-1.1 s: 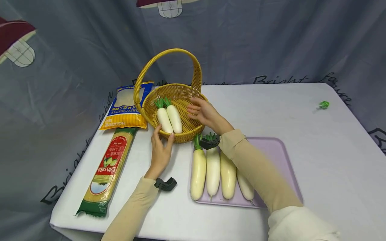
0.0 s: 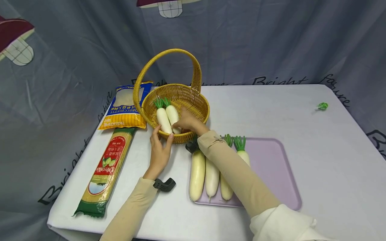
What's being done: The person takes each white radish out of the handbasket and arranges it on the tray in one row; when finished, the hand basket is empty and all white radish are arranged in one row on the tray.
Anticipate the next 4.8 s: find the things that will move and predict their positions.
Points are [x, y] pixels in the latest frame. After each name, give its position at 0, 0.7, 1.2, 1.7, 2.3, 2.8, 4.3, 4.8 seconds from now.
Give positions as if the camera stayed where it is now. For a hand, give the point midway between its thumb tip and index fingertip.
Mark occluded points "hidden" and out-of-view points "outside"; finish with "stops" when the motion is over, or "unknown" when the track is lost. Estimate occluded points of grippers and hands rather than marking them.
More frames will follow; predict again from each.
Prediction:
white radish with green top: [173, 117] [175, 117] [173, 118] [172, 117] [182, 110] [242, 132] [259, 174] [259, 170]
right hand: [180, 116] [175, 116] [175, 116] [175, 114] [188, 107] [249, 133] [261, 178] [250, 143]

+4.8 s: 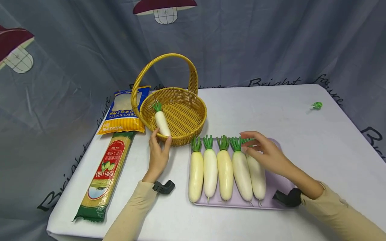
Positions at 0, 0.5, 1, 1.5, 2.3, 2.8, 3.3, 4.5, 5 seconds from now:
right hand: [247, 142] [213, 121] [198, 111] [177, 108] [168, 123] [169, 123] [168, 123] [165, 122] [168, 113]

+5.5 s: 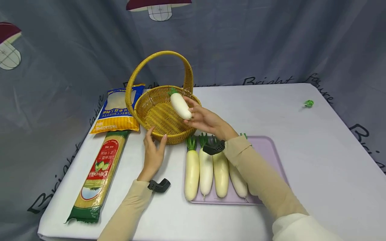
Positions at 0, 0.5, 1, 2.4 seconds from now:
white radish with green top: [180, 106] [221, 117] [263, 144] [268, 170]
right hand: [190, 103] [233, 114] [274, 146] [275, 171]

